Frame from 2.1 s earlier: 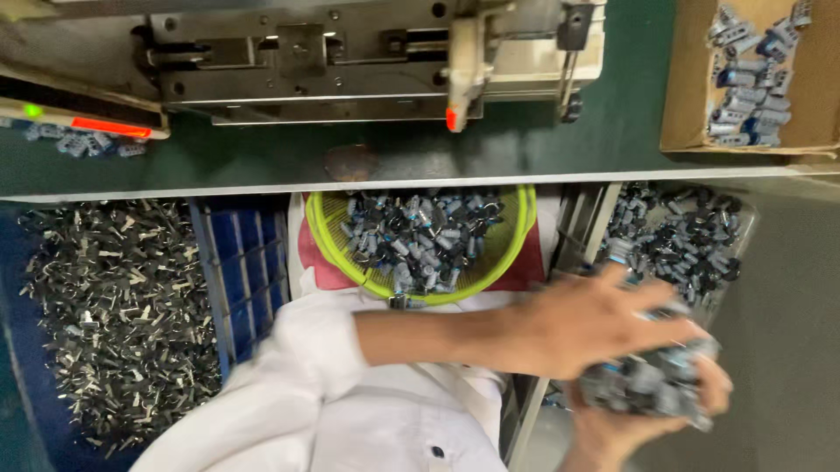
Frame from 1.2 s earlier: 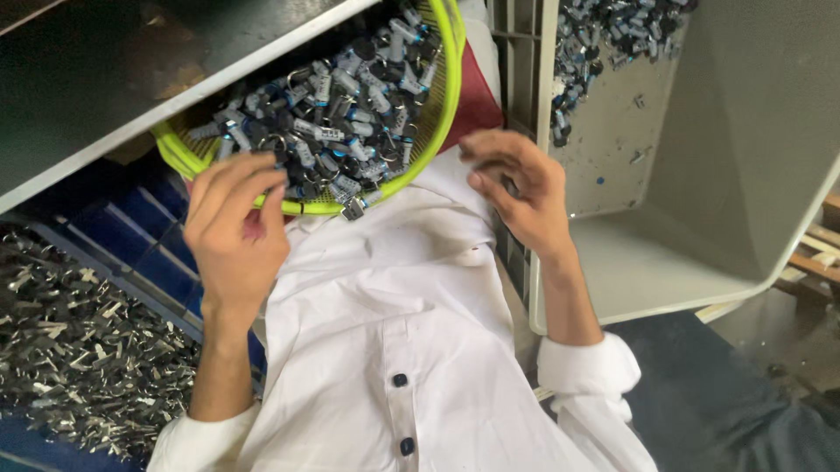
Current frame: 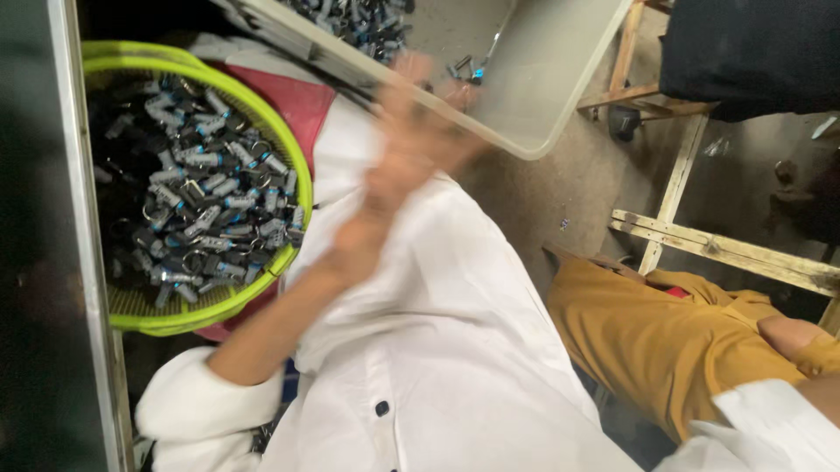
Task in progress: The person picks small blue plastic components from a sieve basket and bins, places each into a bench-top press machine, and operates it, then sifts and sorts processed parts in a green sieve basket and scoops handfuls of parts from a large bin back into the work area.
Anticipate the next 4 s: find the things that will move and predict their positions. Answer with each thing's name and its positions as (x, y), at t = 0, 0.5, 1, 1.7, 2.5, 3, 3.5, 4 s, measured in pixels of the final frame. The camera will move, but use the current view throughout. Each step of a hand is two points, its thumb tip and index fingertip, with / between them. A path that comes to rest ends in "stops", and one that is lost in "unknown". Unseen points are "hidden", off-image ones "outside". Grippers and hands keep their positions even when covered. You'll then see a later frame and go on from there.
handful of blue-grey components: hidden hidden hidden hidden hidden hidden (304, 7) outside
left hand: (408, 187)/(406, 86) (312, 157)/(296, 120) (219, 210)/(212, 194) (287, 157)/(283, 137) outside outside (228, 19)/outside (236, 16)/outside
right hand: (758, 149)/(798, 115) (788, 150)/(802, 92) (467, 202)/(467, 190) (606, 150)/(620, 149) outside outside outside/(380, 33) outside

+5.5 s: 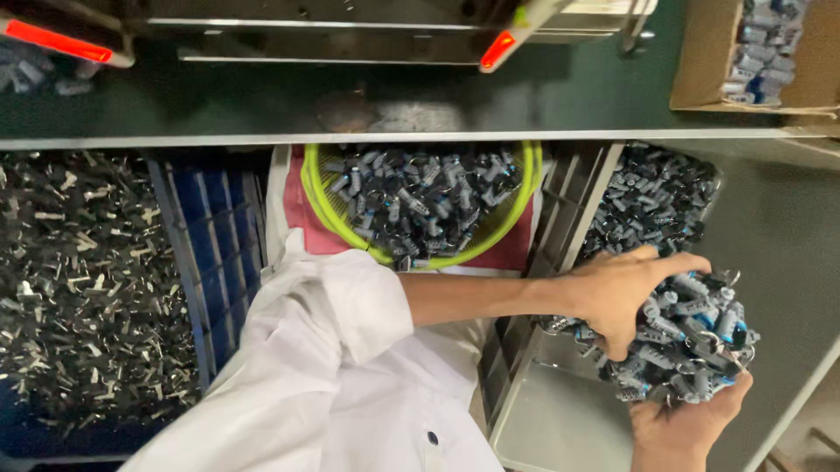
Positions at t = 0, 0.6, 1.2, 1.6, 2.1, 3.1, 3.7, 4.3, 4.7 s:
green sieve basket: (421, 190) (421, 190) (421, 190) (421, 190) (421, 190) (415, 189) (426, 180) (402, 192) (402, 192)
handful of blue-grey components: (682, 338) (434, 189) (431, 193) (431, 193) (431, 193) hidden hidden hidden hidden
left hand: (609, 352)/(707, 265) (435, 225)/(385, 142) (399, 227)/(366, 153) (370, 209)/(378, 174) (376, 212)/(384, 199) (297, 173)/(301, 153) (294, 186)/(304, 175) (338, 226)/(325, 210) (363, 177)/(357, 172)
right hand: (685, 377)/(706, 340) (504, 152)/(471, 153) (500, 235)/(534, 134) (492, 229)/(530, 185) (498, 229)/(521, 218) (497, 219)/(511, 197) (494, 227)/(500, 210) (372, 219)/(373, 214) unknown

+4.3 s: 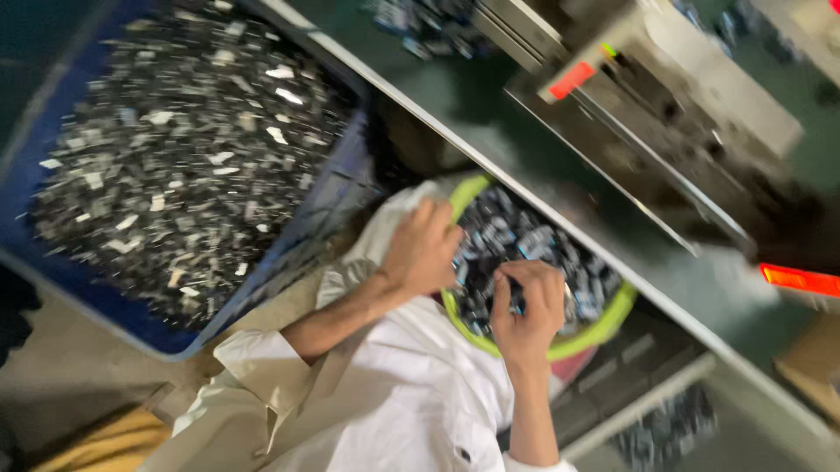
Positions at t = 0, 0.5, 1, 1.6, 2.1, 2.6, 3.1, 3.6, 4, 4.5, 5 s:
small blue-grey component: hidden hidden hidden (624, 287) (725, 140) (698, 141) hidden hidden hidden hidden hidden
small blue-grey component: hidden hidden hidden hidden hidden (468, 236) (505, 276) (551, 295) (723, 154) (695, 145) hidden
small blue-grey component: hidden hidden hidden hidden hidden hidden hidden hidden hidden (496, 251) (510, 288)
left hand: (452, 257)/(455, 240) (499, 237)/(496, 230) (517, 268)/(524, 255) (522, 307)/(525, 294) (464, 289)/(461, 298) (475, 263)/(476, 239) (481, 276)/(486, 264) (320, 171)/(331, 147) (465, 246)/(474, 234) (490, 246)/(501, 240) (493, 268)/(506, 263)

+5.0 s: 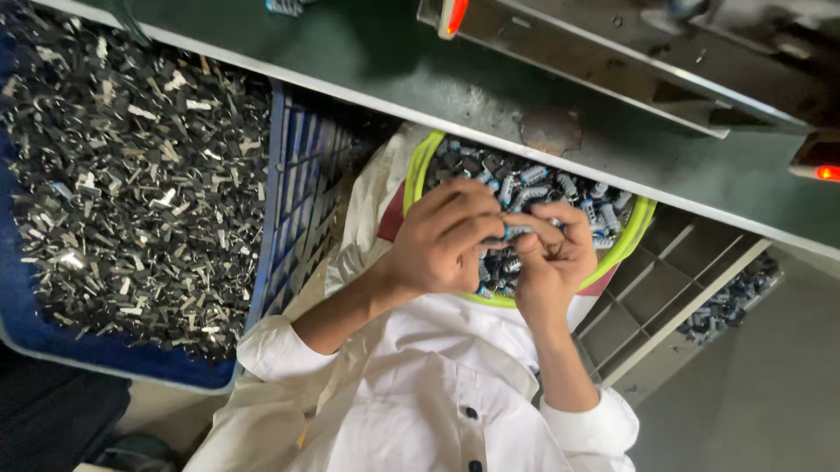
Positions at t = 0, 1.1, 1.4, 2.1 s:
small blue-grey component: (514, 232) outside stops
small blue-grey component: hidden (451, 227) (491, 219) (537, 216)
left hand: (480, 233)/(491, 228) (454, 234)/(455, 223) (465, 225)/(465, 210) (417, 246)/(428, 244)
right hand: (521, 237)/(534, 225) (705, 11)/(706, 11) (502, 239)/(529, 212) (519, 224)/(555, 218)

